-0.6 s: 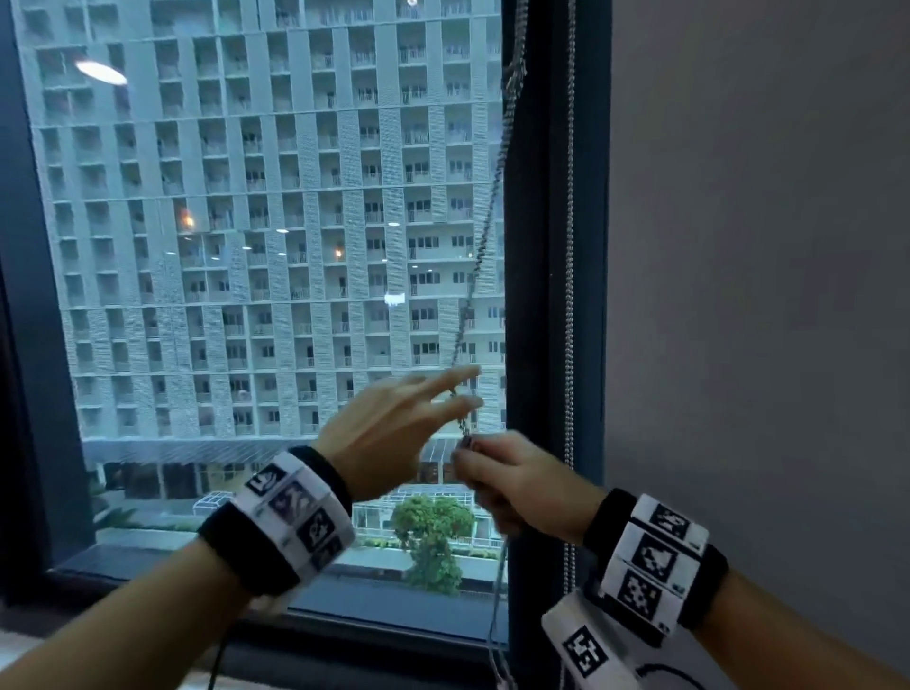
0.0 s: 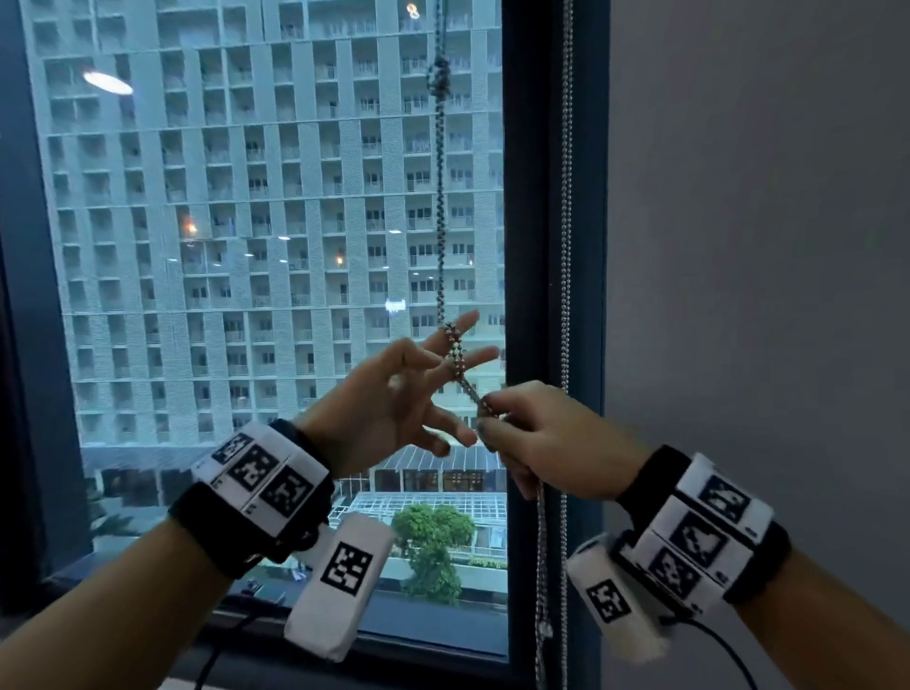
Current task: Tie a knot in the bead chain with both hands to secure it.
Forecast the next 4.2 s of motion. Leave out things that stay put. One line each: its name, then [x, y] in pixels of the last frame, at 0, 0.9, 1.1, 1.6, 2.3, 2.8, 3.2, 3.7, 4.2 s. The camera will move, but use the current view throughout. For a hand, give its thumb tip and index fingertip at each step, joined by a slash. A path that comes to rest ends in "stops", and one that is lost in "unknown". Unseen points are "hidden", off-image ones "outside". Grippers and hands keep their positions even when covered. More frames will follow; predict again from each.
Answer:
metal bead chain: [452, 336] [497, 340] [501, 344] [503, 346] [500, 351] [496, 358] [506, 354] [520, 353] [508, 355]
left hand: [441, 360]/[489, 313] [482, 308]/[560, 332] [480, 311]/[542, 344] [503, 382]/[538, 337] [509, 373]/[542, 337] [515, 379]/[550, 362] [513, 384]/[536, 378] [507, 377]/[541, 375] [496, 369]/[535, 359]
right hand: [479, 415]/[498, 445] [494, 346]/[494, 349] [498, 350]/[489, 363] [494, 356]/[497, 372] [506, 352]/[516, 366] [506, 365]/[504, 367] [500, 364]/[514, 351] [501, 362]/[522, 368] [505, 364]/[494, 369]

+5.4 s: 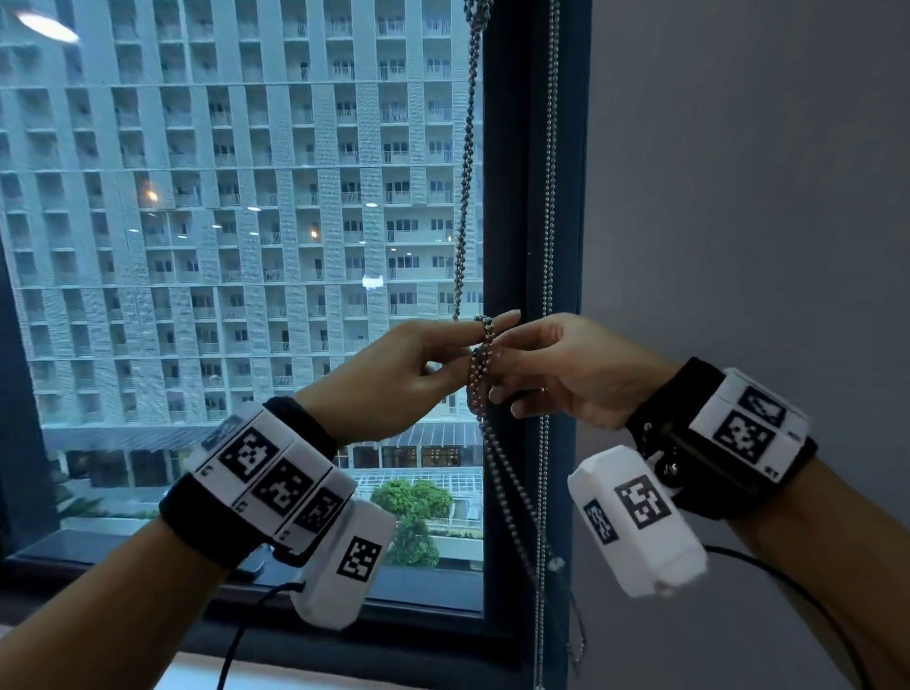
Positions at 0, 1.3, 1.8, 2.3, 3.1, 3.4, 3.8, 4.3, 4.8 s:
metal bead chain: [483, 341] [458, 321] [434, 323] [434, 331] [402, 327] [413, 328] [433, 337] [441, 350] [447, 361]
left hand: [482, 353]/[520, 312] [451, 337]/[484, 290] [424, 334]/[456, 290] [430, 336]/[461, 292] [398, 333]/[437, 303] [400, 330]/[437, 298] [423, 338]/[466, 316] [451, 380]/[461, 380] [388, 335]/[395, 310]
right hand: [478, 359]/[472, 366] [509, 316]/[537, 316] [588, 281]/[592, 257] [459, 361]/[446, 364] [594, 282]/[582, 295] [522, 394]/[518, 377] [429, 365]/[424, 384] [448, 352]/[437, 378] [440, 467]/[459, 499]

